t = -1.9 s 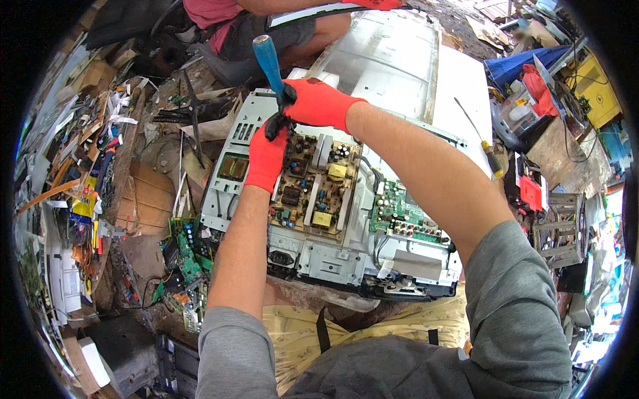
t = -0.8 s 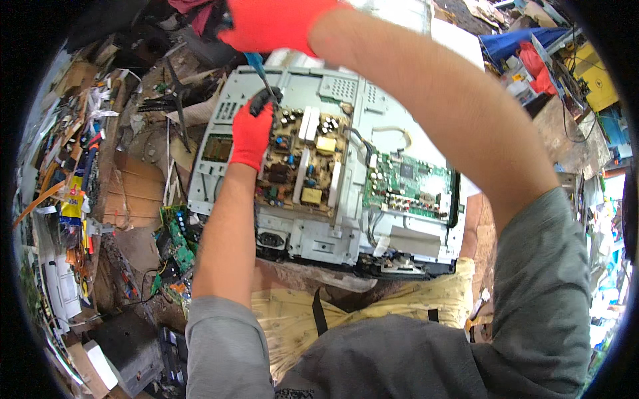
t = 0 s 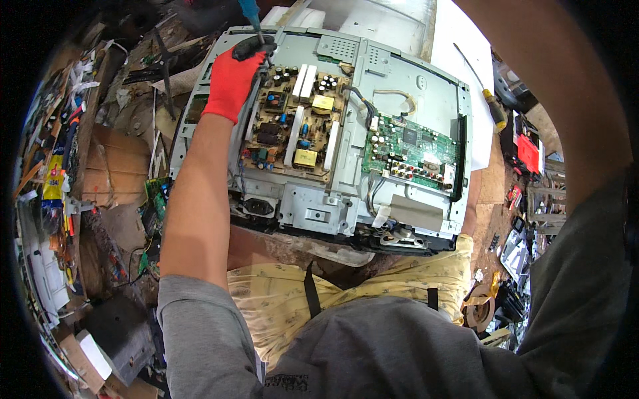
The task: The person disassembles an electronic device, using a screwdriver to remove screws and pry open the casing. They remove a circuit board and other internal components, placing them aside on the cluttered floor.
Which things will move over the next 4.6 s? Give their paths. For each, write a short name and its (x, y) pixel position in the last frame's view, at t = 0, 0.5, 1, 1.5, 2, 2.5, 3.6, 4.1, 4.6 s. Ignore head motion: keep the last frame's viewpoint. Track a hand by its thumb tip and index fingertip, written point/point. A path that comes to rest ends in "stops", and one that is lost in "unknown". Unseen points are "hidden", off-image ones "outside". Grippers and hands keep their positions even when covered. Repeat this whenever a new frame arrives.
teal-handled screwdriver: (254, 20) (259, 18) (250, 16) (264, 14) (380, 63) (438, 190) (413, 216) (406, 212) (405, 208)
left hand: (268, 50)/(267, 43) (267, 42)/(260, 36) (269, 48)/(255, 38) (261, 69)/(267, 55) (253, 132)/(257, 112) (110, 49)/(107, 40) (263, 170)/(233, 147) (251, 162)/(238, 147) (242, 159)/(238, 163)
right hand: (240, 5)/outside (252, 1)/outside outside outside (475, 69)/(468, 41) (482, 230)/(486, 217) (434, 250)/(441, 226) (428, 247)/(430, 227) (429, 244)/(430, 227)

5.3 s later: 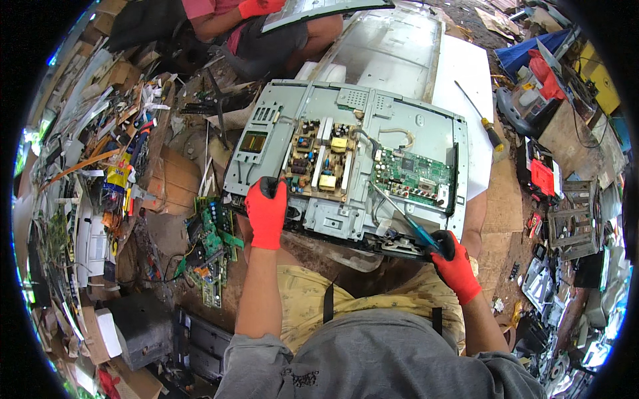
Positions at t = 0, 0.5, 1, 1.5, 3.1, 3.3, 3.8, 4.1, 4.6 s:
teal-handled screwdriver: (411, 222) (411, 222) (404, 208) (399, 209) (408, 211) stops
left hand: (282, 183)/(276, 187) (287, 184)/(272, 180) (363, 163)/(374, 139) (364, 162)/(369, 143) (365, 149)/(370, 139) (365, 148)/(372, 136) (357, 142)/(361, 130) (367, 163)/(369, 134) (380, 179)/(373, 140)
right hand: (432, 255)/(434, 240) (431, 255)/(434, 241) (425, 237)/(433, 219) (419, 238)/(429, 219) (396, 157)/(399, 145) (396, 156)/(399, 144) (397, 157)/(398, 143) (400, 148)/(396, 142) (402, 155)/(399, 145)

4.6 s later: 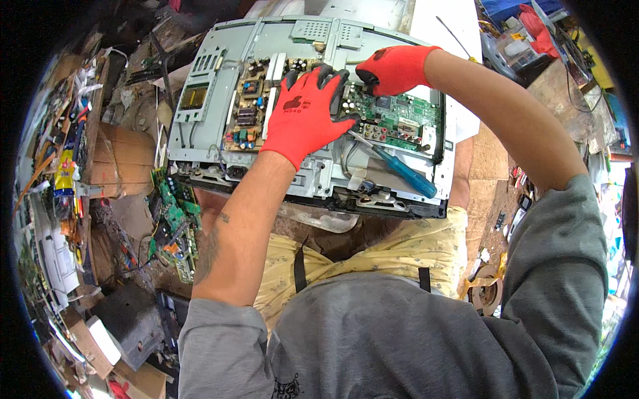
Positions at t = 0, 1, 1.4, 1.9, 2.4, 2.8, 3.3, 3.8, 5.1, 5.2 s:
teal-handled screwdriver: (389, 161) (389, 161) (389, 161) (389, 161) (384, 157) (394, 87) (413, 90) stops
left hand: (352, 119)/(342, 73) (350, 114)/(346, 71) (334, 102)/(335, 69) (322, 102)/(330, 92) (333, 120)/(336, 103) (327, 97)/(323, 67) (342, 129)/(336, 110) (347, 158)/(345, 122) (348, 160)/(346, 150) (345, 156)/(343, 147)
right hand: (379, 91)/(374, 79) (391, 43)/(391, 44) (450, 124)/(447, 107) (404, 152)/(406, 119) (395, 154)/(402, 122) (413, 121)/(415, 92) (385, 144)/(393, 117) (379, 147)/(390, 124) stops

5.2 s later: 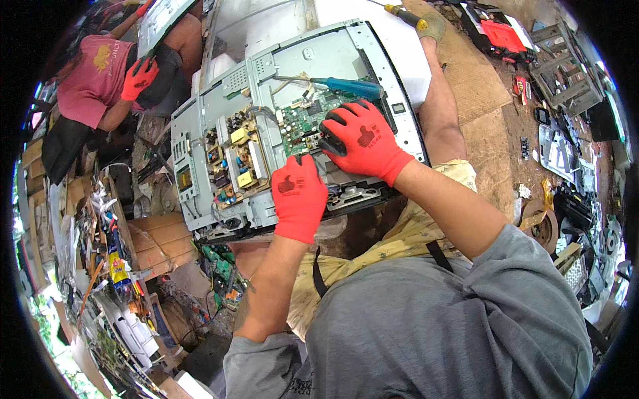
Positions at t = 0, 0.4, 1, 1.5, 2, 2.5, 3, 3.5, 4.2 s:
left hand: (310, 171)/(304, 165) (312, 173)/(304, 166) (317, 170)/(298, 164) (308, 170)/(299, 162) (314, 174)/(306, 171) (299, 173)/(273, 157) (300, 165)/(286, 156) (293, 158)/(289, 148) (294, 160)/(290, 149)

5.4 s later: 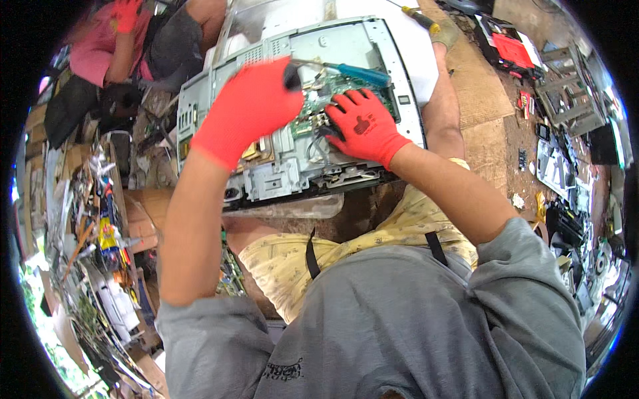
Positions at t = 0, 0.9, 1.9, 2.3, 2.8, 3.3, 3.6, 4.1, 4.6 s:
teal-handled screwdriver: (341, 69) (341, 69) (341, 69) (341, 69) (341, 69) (341, 69) (336, 53) (389, 14) (388, 22)
grey cable with white tape: (313, 155) (324, 155) (330, 194) (313, 163) (313, 163) (313, 163) (313, 163) hidden hidden
left hand: (304, 95)/(297, 83) (326, 158)/(308, 139) (323, 192)/(318, 172) (317, 127)/(294, 83) (341, 132)/(342, 66) (343, 132)/(337, 76) (346, 130)/(338, 72) (392, 113)/(369, 65) (388, 106)/(382, 67)
right hand: (333, 135)/(331, 110) (409, 140)/(414, 107) (384, 115)/(382, 87) (382, 119)/(379, 86) (392, 128)/(407, 97) (377, 82)/(377, 54) (366, 54)/(358, 43) outside (400, 5)/outside

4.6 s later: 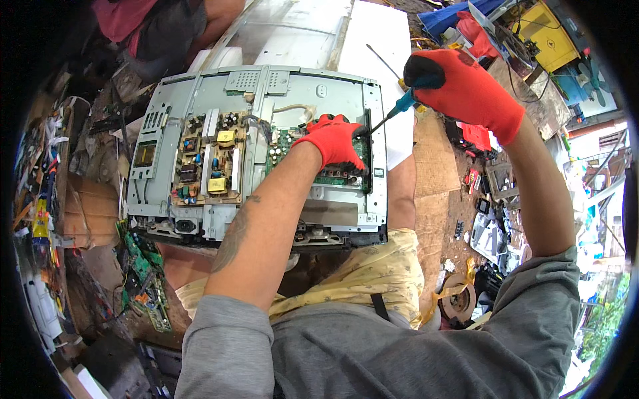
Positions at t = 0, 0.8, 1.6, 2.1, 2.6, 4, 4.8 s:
teal-handled screwdriver: (403, 104) (397, 98) (426, 100) (381, 98) (367, 99) (385, 99) (393, 96)
left hand: (359, 172)/(361, 132) (355, 172)/(353, 136) (373, 167)/(369, 137) (359, 130)/(363, 105) (354, 123)/(358, 113) (383, 117)/(378, 103) (384, 122)/(375, 107)
right hand: (421, 92)/(417, 77) (419, 75)/(415, 55) (442, 69)/(435, 51) (403, 88)/(393, 79) (382, 74)/(387, 75) (399, 81)/(396, 72) (408, 80)/(406, 69)

